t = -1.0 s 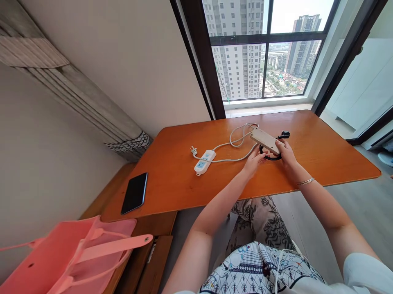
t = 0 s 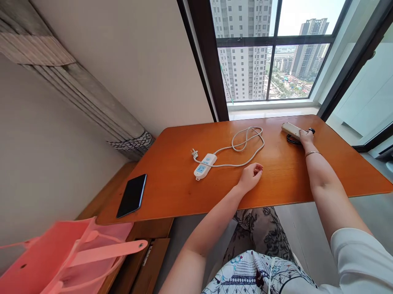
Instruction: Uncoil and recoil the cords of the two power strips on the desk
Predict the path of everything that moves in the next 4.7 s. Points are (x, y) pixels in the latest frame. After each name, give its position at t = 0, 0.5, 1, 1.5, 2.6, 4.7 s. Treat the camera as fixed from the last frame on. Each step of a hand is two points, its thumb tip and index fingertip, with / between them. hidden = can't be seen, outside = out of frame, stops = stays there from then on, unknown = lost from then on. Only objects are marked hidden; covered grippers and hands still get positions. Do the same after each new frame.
beige power strip with black cord: (291, 137) (294, 131) stops
white and blue power strip with grey cord: (205, 166) (205, 166) (205, 166) (205, 166) (236, 188) (194, 164)
left hand: (261, 172)/(263, 170) (263, 176)/(266, 175) (263, 176)/(266, 175) (264, 176)/(266, 176) (238, 172)/(228, 154) (173, 140)/(170, 140)

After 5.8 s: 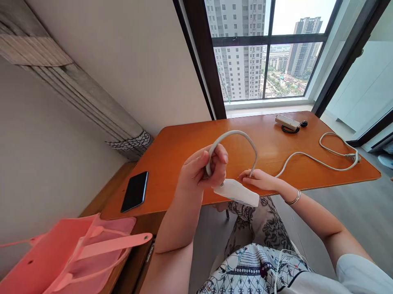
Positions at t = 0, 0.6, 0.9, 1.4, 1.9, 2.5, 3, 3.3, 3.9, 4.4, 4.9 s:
white and blue power strip with grey cord: (236, 193) (235, 169) (242, 166) (247, 194) (245, 202) (246, 205) (247, 208) (244, 202) (244, 203) (243, 194) (235, 175)
left hand: (206, 151)/(224, 163) (224, 139)/(234, 143) (247, 147)/(256, 148) (259, 157)/(260, 175) (250, 156)/(247, 173) (248, 158)/(240, 172) (245, 164)/(238, 177) (236, 157)/(230, 172) (236, 160)/(231, 174) (225, 149)/(222, 168) (215, 142)/(219, 160)
right hand: (243, 179)/(237, 177) (264, 174)/(259, 160) (255, 179)/(254, 178) (250, 171)/(249, 154) (255, 155)/(256, 158) (262, 151)/(257, 157) (268, 152)/(261, 159) (266, 154)/(256, 161) (263, 156)/(257, 160) (262, 164)/(257, 160) (269, 184)/(265, 168)

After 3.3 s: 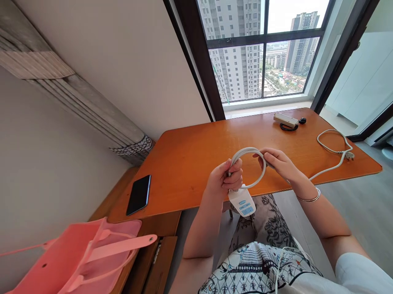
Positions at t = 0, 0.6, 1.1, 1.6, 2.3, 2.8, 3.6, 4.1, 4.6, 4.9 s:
white and blue power strip with grey cord: (242, 201) (242, 202) (241, 194) (234, 175) (239, 177) (244, 194) (247, 207) (245, 207) (242, 196) (237, 179)
left hand: (232, 157)/(228, 172) (232, 160)/(228, 174) (221, 151)/(220, 168) (211, 144)/(216, 161) (236, 152)/(238, 163) (245, 160)/(253, 170) (245, 159)/(246, 175) (241, 161)/(241, 177) (217, 153)/(221, 171) (206, 152)/(215, 165)
right hand: (262, 153)/(253, 160) (260, 155)/(255, 159) (260, 163)/(255, 159) (269, 182)/(264, 167) (249, 191)/(249, 194) (240, 181)/(246, 171) (253, 155)/(253, 157) (261, 154)/(256, 159) (262, 161)/(255, 159) (265, 182)/(260, 169)

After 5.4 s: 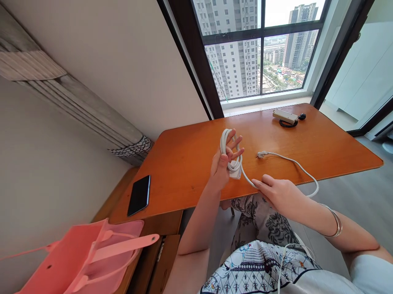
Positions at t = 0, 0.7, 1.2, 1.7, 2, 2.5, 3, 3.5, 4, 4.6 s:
white and blue power strip with grey cord: (235, 170) (246, 191) (250, 190) (249, 191) (248, 194) (239, 175) (234, 170) (228, 164) (214, 156) (246, 173)
left hand: (224, 154)/(230, 161) (250, 163)/(262, 192) (249, 173)/(248, 181) (247, 169)/(248, 181) (228, 163)/(232, 175) (181, 145)/(201, 159) (182, 148)/(201, 159) (219, 169)/(232, 168) (246, 169)/(250, 153) (243, 165)/(241, 178)
right hand: (263, 190)/(253, 182) (249, 169)/(246, 161) (262, 161)/(257, 159) (262, 156)/(256, 160) (270, 152)/(261, 154) (263, 171)/(259, 152) (262, 184)/(250, 170) (245, 199)/(234, 176) (250, 201)/(238, 177) (264, 160)/(260, 152)

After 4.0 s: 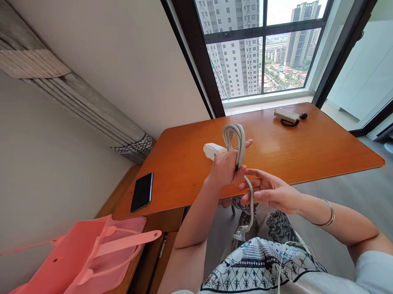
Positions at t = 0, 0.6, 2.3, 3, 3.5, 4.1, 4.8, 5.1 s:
white and blue power strip with grey cord: (216, 153) (248, 170) (243, 195) (249, 194) (250, 194) (253, 183) (269, 172) (275, 166)
left hand: (248, 166)/(251, 150) (245, 162)/(243, 176) (241, 159)/(240, 172) (245, 155)/(243, 169) (238, 157)/(239, 172) (223, 139)/(232, 157) (233, 145)/(235, 155) (240, 152)/(240, 158)
right hand: (252, 197)/(240, 175) (266, 158)/(262, 150) (263, 172)/(263, 173) (262, 175)/(278, 180) (281, 168)/(281, 164) (258, 185)/(253, 172) (277, 168)/(275, 166) (281, 170)/(283, 166)

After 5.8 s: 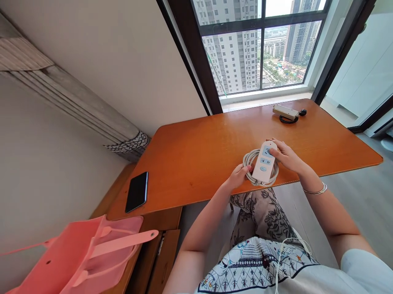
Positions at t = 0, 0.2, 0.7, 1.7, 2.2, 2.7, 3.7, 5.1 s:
white and blue power strip with grey cord: (265, 162) (264, 167) (266, 160) (270, 161) (317, 137) stops
right hand: (267, 150)/(264, 146) (267, 159)/(264, 159) (270, 156)/(269, 153) (274, 157)/(272, 147) (318, 134)/(318, 131) unknown

